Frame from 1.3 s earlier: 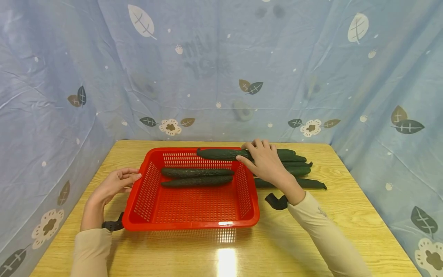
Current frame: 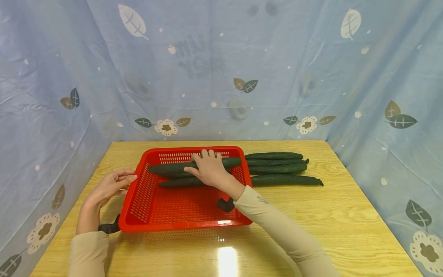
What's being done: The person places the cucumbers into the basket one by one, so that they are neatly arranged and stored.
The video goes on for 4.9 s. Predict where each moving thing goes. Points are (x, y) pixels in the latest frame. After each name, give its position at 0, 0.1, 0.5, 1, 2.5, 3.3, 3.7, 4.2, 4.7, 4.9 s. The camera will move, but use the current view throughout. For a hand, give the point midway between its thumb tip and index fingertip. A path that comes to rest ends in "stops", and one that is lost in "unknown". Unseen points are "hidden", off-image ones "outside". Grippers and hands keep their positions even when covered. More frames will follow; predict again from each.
dark green cucumber: (195, 167) (194, 168) (192, 173) (194, 179) (194, 189) stops
right hand: (188, 167) (187, 168) (184, 172) (187, 178) (193, 188) (203, 177) (213, 170) (230, 159) (248, 160) (254, 164)

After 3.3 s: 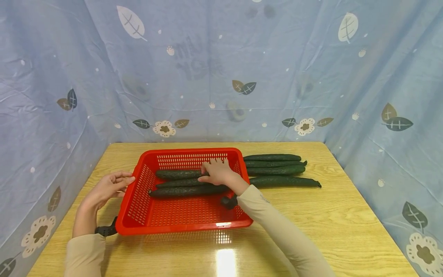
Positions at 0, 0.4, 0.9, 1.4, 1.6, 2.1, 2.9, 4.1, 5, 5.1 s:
long dark green cucumber: (282, 181) (282, 181) (282, 181) (282, 181) (282, 181) (282, 181) (277, 180) (280, 178) (284, 168) (285, 166)
right hand: (201, 179) (211, 172) (228, 160) (247, 161) (252, 165) (264, 175) (272, 182) (273, 180) (277, 169) (278, 168)

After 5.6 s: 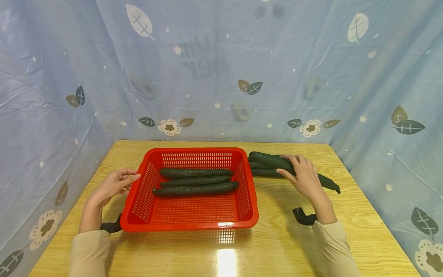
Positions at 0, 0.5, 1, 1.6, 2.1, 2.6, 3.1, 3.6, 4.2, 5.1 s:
long dark green cucumber: (294, 166) (284, 160) (265, 154) (234, 159) (212, 164) (199, 172) (195, 183) (196, 187) (196, 198) (197, 200)
right hand: (282, 165) (270, 157) (248, 153) (217, 159) (197, 165) (183, 172) (179, 182) (181, 187) (188, 198) (193, 191)

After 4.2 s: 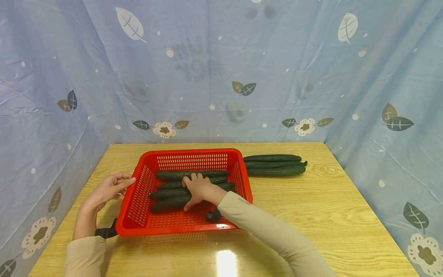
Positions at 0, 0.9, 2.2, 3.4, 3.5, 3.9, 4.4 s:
right hand: (184, 200) (189, 193) (226, 169) (263, 170) (265, 171) (272, 172) (274, 174)

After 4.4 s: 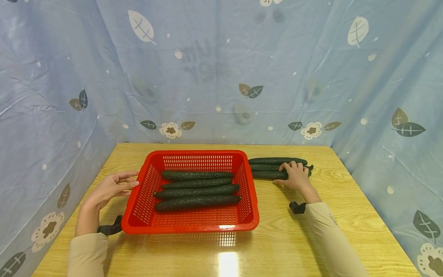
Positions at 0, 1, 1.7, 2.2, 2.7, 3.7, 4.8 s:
dark green cucumber: (280, 175) (281, 175) (287, 164) (281, 165) (263, 172) (217, 186) (197, 208)
right hand: (279, 177) (280, 176) (286, 165) (279, 166) (261, 174) (224, 190) (194, 207)

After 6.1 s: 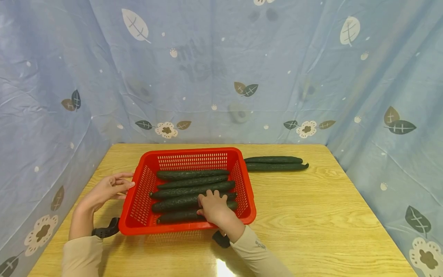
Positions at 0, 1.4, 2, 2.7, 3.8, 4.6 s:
right hand: (200, 213) (211, 201) (232, 184) (253, 174) (264, 166) (263, 169)

